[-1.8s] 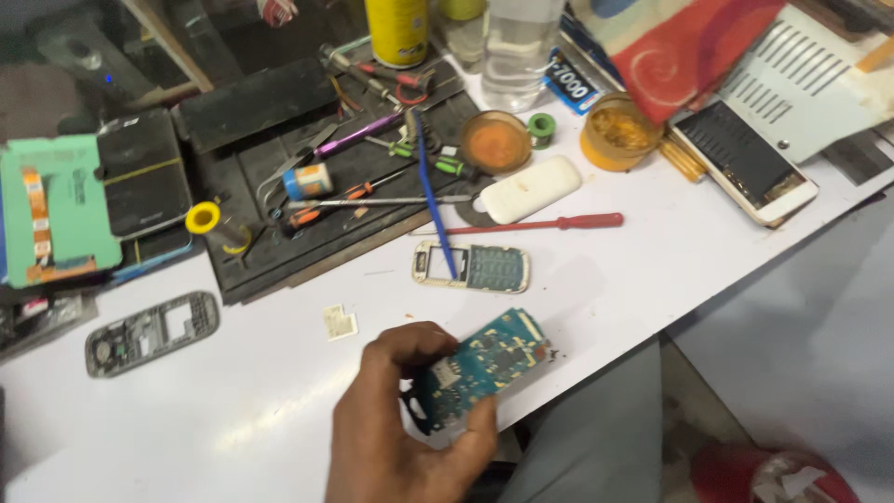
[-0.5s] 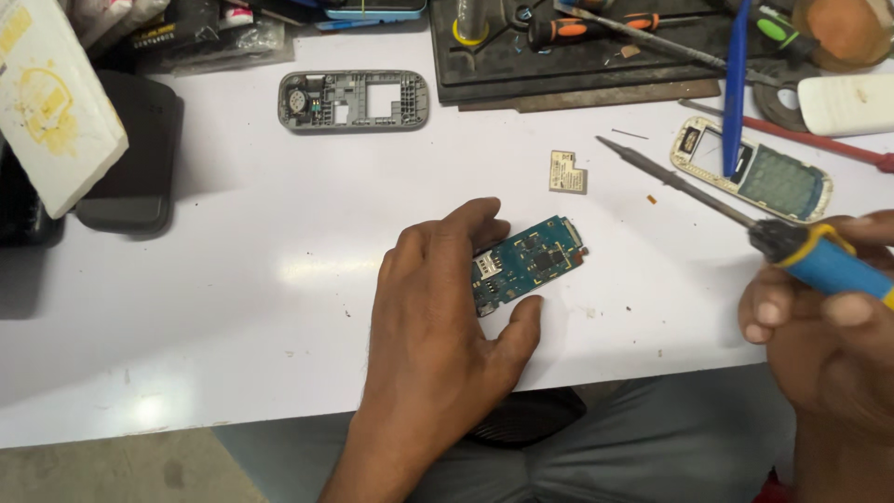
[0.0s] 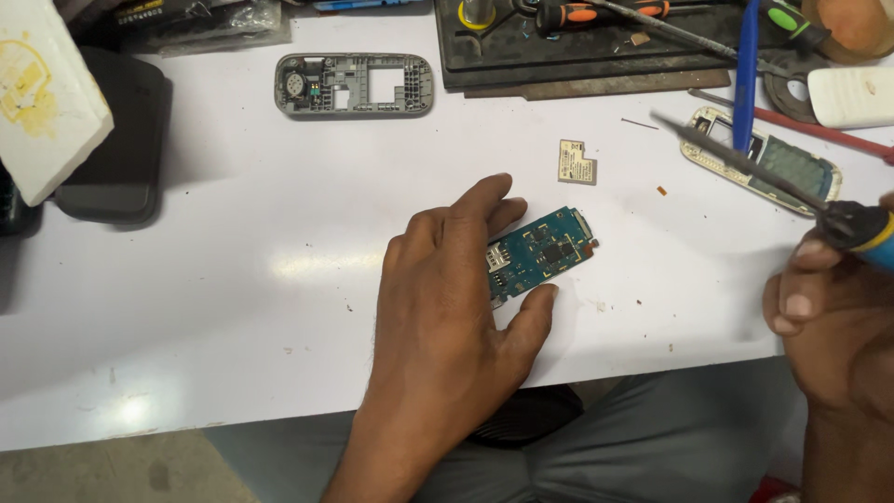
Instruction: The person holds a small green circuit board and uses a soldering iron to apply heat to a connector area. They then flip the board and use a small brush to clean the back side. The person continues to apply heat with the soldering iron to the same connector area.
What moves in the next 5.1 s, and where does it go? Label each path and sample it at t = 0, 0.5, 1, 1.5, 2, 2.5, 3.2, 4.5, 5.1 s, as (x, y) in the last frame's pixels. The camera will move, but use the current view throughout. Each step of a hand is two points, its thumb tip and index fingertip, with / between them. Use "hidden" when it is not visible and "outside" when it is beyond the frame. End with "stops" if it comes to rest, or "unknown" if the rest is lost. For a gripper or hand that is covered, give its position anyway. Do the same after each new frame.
soldering iron with blue and yellow handle: (833, 218) (788, 317) (753, 367) (749, 371) (778, 365) (830, 258) (832, 283) (751, 365) (743, 370)
left hand: (542, 298)/(502, 182) (560, 294)/(523, 178) (553, 288)/(535, 187) (557, 288)/(535, 190) (557, 287)/(535, 192) (552, 287)/(531, 192) stops
right hand: outside/(831, 267) (801, 334)/(814, 302) (746, 389)/(782, 347) (748, 392)/(779, 347) (768, 379)/(784, 353) (878, 299)/(861, 288) (845, 314)/(864, 260) (736, 369)/(775, 353) (718, 389)/(733, 386)

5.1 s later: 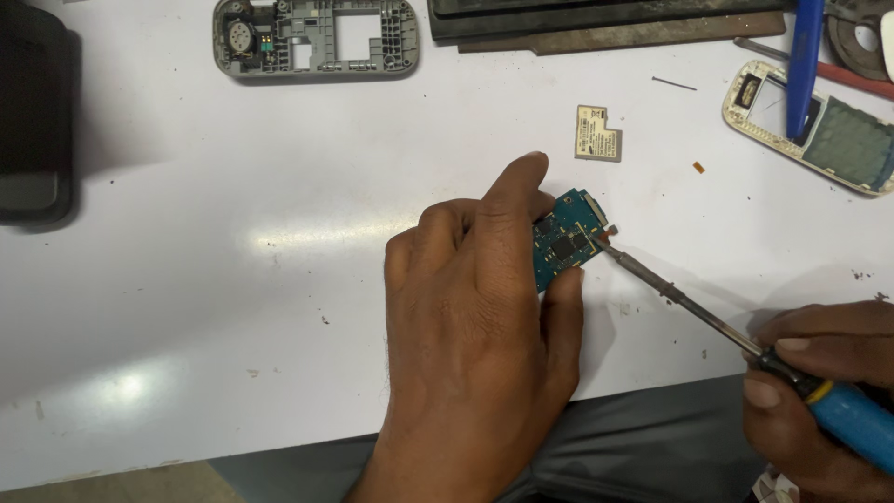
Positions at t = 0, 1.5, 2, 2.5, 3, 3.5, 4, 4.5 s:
soldering iron with blue and yellow handle: (768, 359) (758, 359) (757, 357) (761, 358) (759, 359) (753, 356) (786, 334) (772, 289)
right hand: (738, 379)/(758, 378) (721, 375)/(735, 390) (729, 368)/(773, 349) (733, 366)/(775, 348) (728, 371)/(761, 367) (725, 369)/(768, 349) (786, 357)/(819, 324) (755, 295)/(789, 271)

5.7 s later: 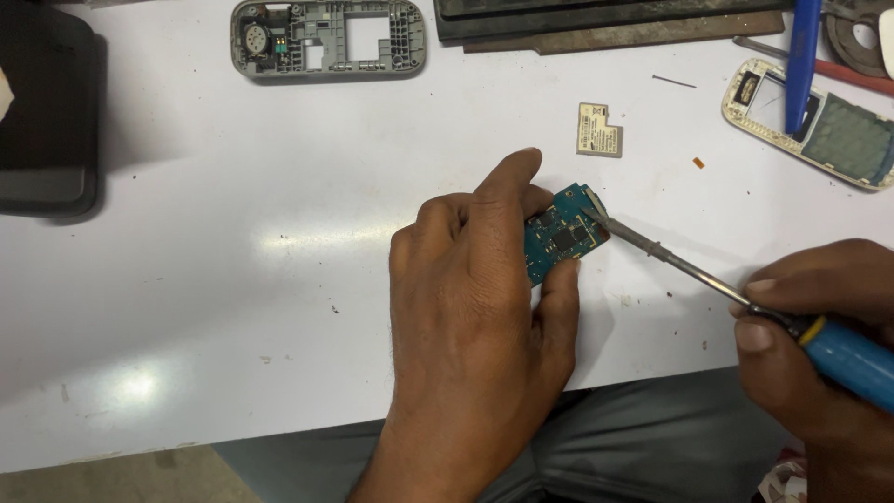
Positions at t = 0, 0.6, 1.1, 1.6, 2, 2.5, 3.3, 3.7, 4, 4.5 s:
soldering iron with blue and yellow handle: (768, 313) (767, 312) (771, 310) (771, 308) (782, 334) (784, 336) (778, 334) (774, 330) (776, 331) (802, 296)
right hand: (738, 314)/(768, 295) (740, 311)/(773, 298) (744, 311)/(773, 294) (742, 313)/(775, 304) (755, 333)/(784, 309) (754, 333)/(784, 305) (746, 331)/(780, 310) (747, 330)/(781, 303) (746, 331)/(780, 305) (799, 299)/(824, 273)

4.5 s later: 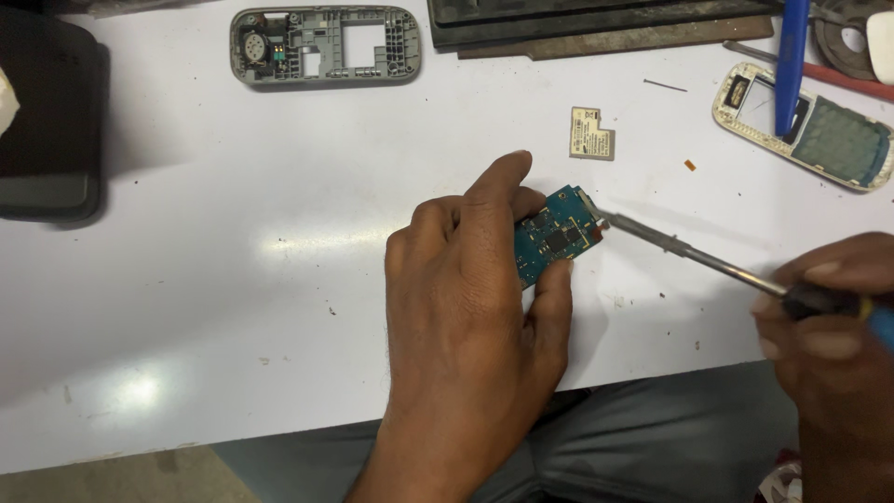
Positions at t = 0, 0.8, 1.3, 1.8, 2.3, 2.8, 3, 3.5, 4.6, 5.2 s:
soldering iron with blue and yellow handle: (796, 298) (842, 258) (843, 261) (846, 216) (794, 311) (774, 319) (777, 320) (783, 324) (795, 332) (783, 335)
left hand: (555, 277)/(520, 160) (642, 309)/(613, 268) (618, 312)/(626, 296) (573, 268)/(564, 271) (553, 283)/(533, 191) stops
right hand: (794, 301)/(818, 275) (867, 238)/(843, 238) (882, 222)/(843, 228) outside/(867, 231) (799, 322)/(813, 312) (767, 321)/(795, 325) (766, 324)/(794, 324) (776, 329)/(804, 329) (794, 339)/(819, 326) (780, 338)/(808, 333)

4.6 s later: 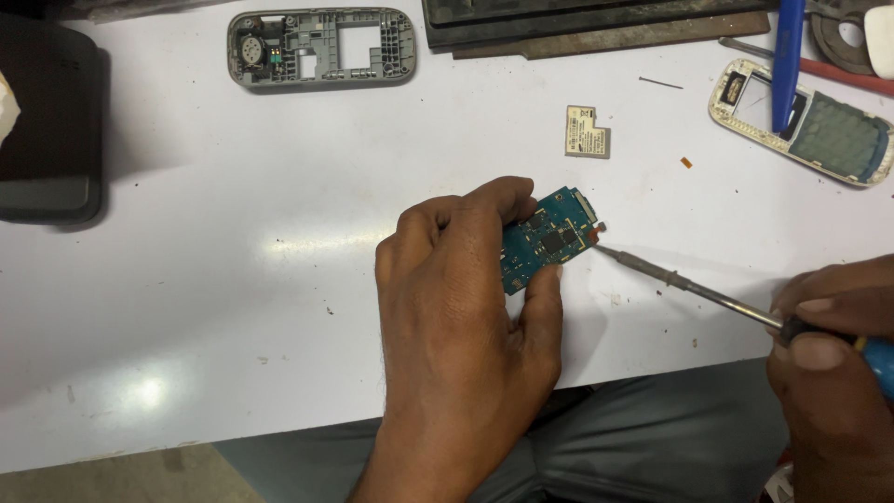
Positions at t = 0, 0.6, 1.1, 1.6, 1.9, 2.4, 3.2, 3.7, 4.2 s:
soldering iron with blue and yellow handle: (796, 330) (784, 333) (784, 333) (777, 334) (780, 334) (774, 338) (793, 327) (750, 339) (749, 338)
left hand: (545, 282)/(525, 193) (546, 281)/(525, 192) (546, 281)/(525, 192) (545, 280)/(521, 192) (544, 281)/(523, 192) (544, 281)/(522, 192) (539, 290)/(510, 192) (528, 287)/(510, 197) (528, 288)/(509, 194)
right hand: (795, 337)/(820, 324) (781, 336)/(809, 330) (781, 335)/(807, 334) (774, 337)/(801, 335) (779, 340)/(804, 337) (773, 343)/(796, 339) (793, 329)/(811, 319) (743, 342)/(776, 323) (740, 341)/(770, 318)

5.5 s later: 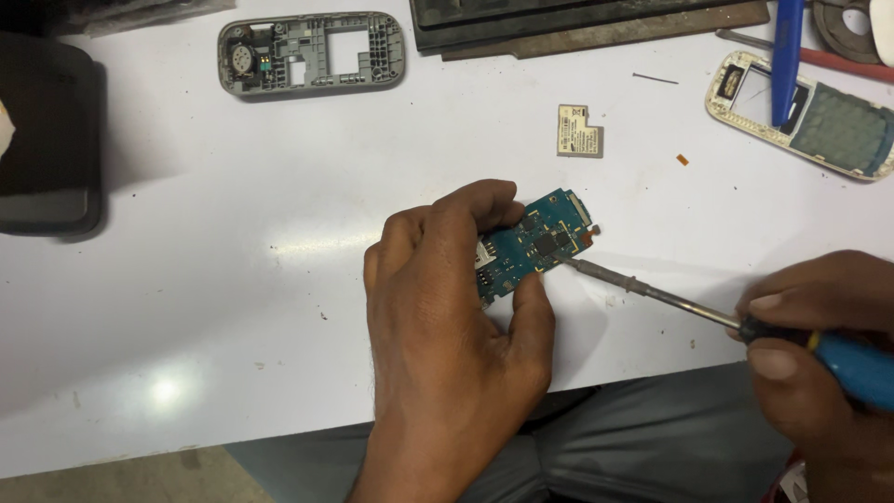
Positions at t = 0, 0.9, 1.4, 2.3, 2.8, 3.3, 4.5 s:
small green circuit board: (529, 246) (530, 244) (530, 245) (529, 244) (530, 244) (531, 243) (643, 284)
soldering iron with blue and yellow handle: (756, 331) (786, 317) (749, 349) (756, 345) (738, 341) (741, 341) (810, 237)
left hand: (525, 288)/(503, 194) (527, 287)/(501, 192) (527, 286)/(501, 191) (526, 286)/(500, 191) (526, 286)/(501, 192) (526, 284)/(501, 189) (643, 340)/(624, 183)
right hand: (750, 331)/(784, 319) (768, 325)/(803, 292) (723, 355)/(756, 321) (724, 340)/(762, 314) (716, 348)/(749, 308) (727, 343)/(758, 312) (707, 306)/(800, 209)

